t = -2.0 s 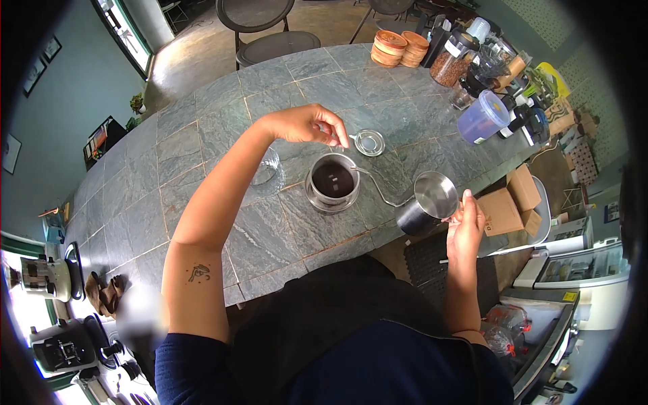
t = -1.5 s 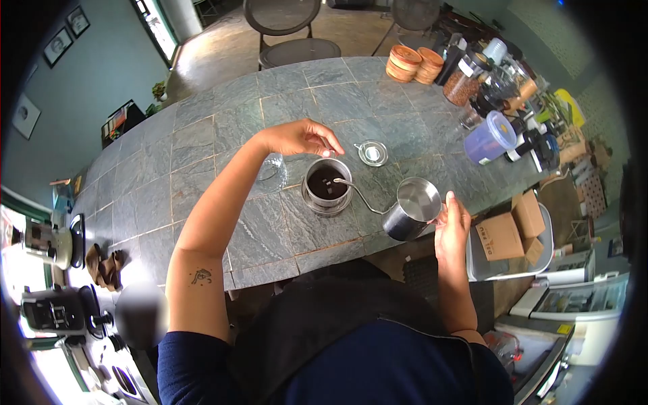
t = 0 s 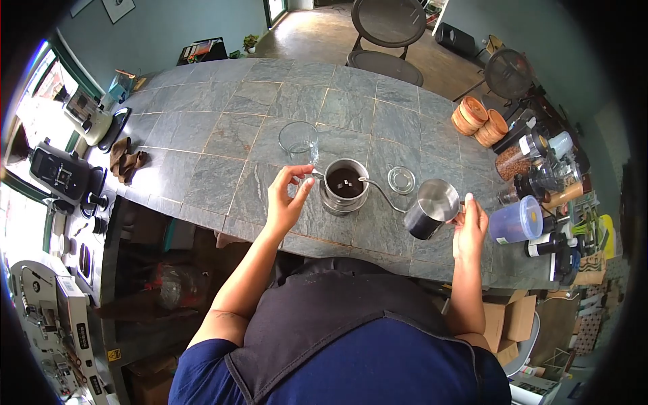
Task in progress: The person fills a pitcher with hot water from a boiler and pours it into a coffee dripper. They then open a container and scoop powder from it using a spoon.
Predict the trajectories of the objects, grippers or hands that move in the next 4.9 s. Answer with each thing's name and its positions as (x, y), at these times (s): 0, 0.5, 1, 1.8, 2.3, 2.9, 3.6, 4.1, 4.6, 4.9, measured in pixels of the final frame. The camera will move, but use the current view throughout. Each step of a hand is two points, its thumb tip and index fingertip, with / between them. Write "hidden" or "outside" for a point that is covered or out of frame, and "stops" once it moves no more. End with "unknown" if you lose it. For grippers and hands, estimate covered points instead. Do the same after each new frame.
steel gooseneck pitcher: (432, 208) (427, 203) (424, 188) (436, 203) (430, 191) (447, 198) (440, 211) (436, 196) (448, 198) (451, 206)
left hand: (313, 181)/(308, 167) (297, 201)/(297, 185) (315, 182)/(314, 161) (315, 173)/(316, 162) stops
right hand: (471, 197)/(460, 205) (461, 186)/(454, 199) (457, 169)/(453, 187) (470, 187)/(465, 205) (464, 174)/(460, 194) (483, 184)/(476, 200) (478, 195)/(472, 215) (473, 179)/(465, 197) (484, 185)/(476, 203) (488, 193)/(480, 209)

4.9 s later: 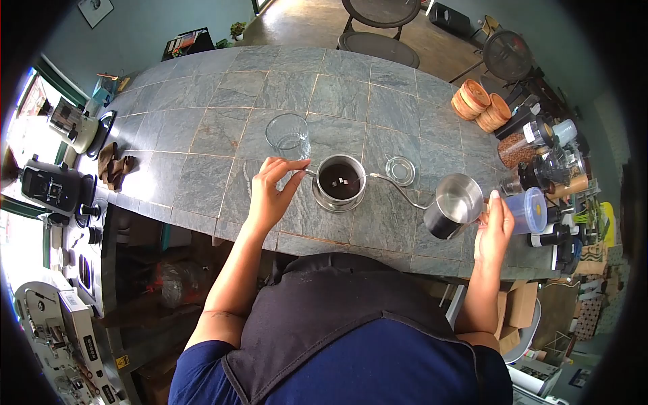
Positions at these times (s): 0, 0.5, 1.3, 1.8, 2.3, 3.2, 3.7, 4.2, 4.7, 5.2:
steel gooseneck pitcher: (455, 205) (435, 195) (448, 196) (435, 197) (446, 191) (439, 201) (440, 190) (451, 205) (432, 200) (441, 199)
right hand: (495, 191)/(486, 209) (475, 177)/(467, 199) (487, 181)/(479, 199) (473, 178)/(469, 202) (484, 176)/(475, 190) (479, 183)/(473, 205) (480, 176)/(468, 187) (491, 192)/(481, 206) (473, 184)/(466, 206) (481, 185)/(472, 204)

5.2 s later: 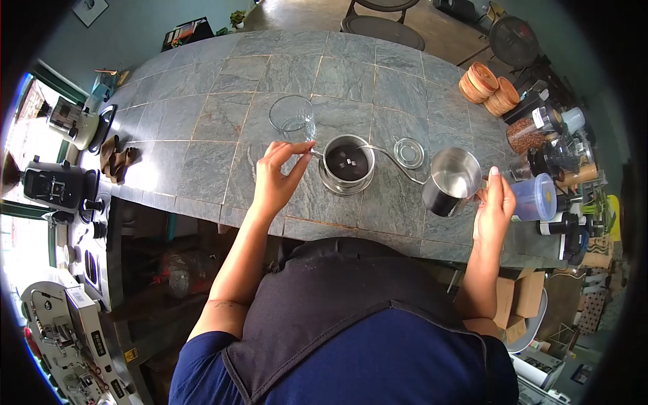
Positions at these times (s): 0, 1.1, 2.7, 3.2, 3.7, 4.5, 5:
steel gooseneck pitcher: (453, 181) (454, 182) (439, 183) (449, 184) (442, 186) (437, 218) (426, 215)
right hand: (493, 168)/(484, 187) (495, 170)/(487, 192) (479, 169)/(469, 182) (488, 171)/(477, 184) (485, 172)/(477, 197) (483, 217)/(468, 232) (474, 217)/(454, 229)

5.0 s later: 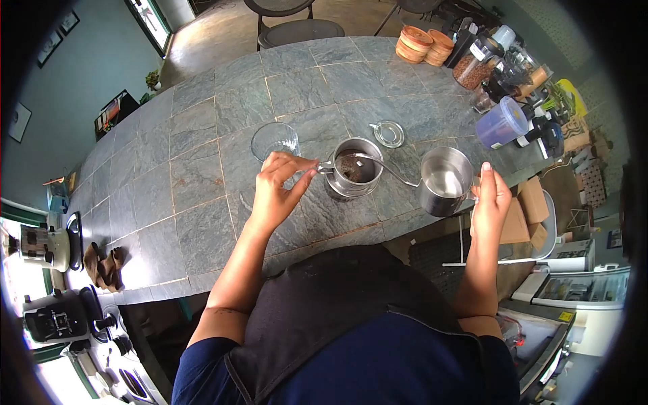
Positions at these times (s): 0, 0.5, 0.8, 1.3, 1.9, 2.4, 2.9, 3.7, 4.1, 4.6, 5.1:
steel gooseneck pitcher: (446, 180) (450, 184) (455, 187) (453, 186) (456, 190) (457, 192) (456, 188) (462, 192) (452, 192) (456, 187) (470, 194)
right hand: (485, 163)/(473, 180) (491, 167)/(480, 182) (494, 172)/(485, 190) (493, 170)/(485, 187) (495, 177)/(490, 198) (495, 177)/(491, 201) (494, 174)/(487, 195) (500, 178)/(494, 201) (493, 177)/(482, 193) (496, 172)/(488, 193) (509, 183)/(499, 197)

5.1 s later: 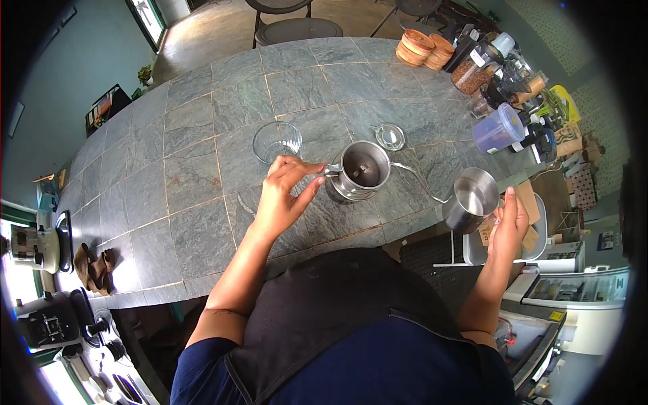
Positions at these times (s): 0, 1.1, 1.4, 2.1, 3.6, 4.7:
steel gooseneck pitcher: (472, 199) (475, 206) (473, 205) (468, 191) (445, 182) (429, 174)
right hand: (510, 189)/(500, 202) (513, 195)/(506, 210) (512, 192)/(503, 207) (507, 177)/(495, 184) (471, 179)/(464, 191) (453, 171)/(441, 177)

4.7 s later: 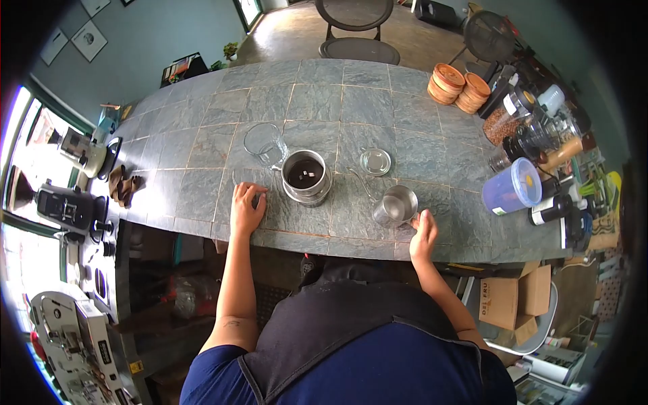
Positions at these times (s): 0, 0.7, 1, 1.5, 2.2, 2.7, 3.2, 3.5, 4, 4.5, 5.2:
purple plastic container with lid: (511, 187) (511, 187) (511, 187) (511, 187) (511, 187) (511, 187) (511, 187) (511, 187) (509, 186) (481, 206) (499, 259)
left hand: (262, 195)/(263, 191) (275, 173)/(274, 160) (275, 180)/(267, 165) (277, 189)/(269, 173) (278, 186)/(266, 166) (280, 187)/(269, 168) (276, 187)/(266, 171) (273, 184)/(265, 169) (265, 206)/(254, 197) (399, 256)/(406, 252) (473, 286)/(498, 213)
right hand: (426, 212)/(415, 216) (425, 208)/(415, 213) (430, 202)/(420, 208) (430, 206)/(421, 214) (429, 199)/(421, 212) (429, 202)/(420, 208) (433, 203)/(429, 208) (481, 183)/(483, 187) (513, 179)/(542, 176) (486, 217)/(511, 185) (494, 304)/(529, 232)

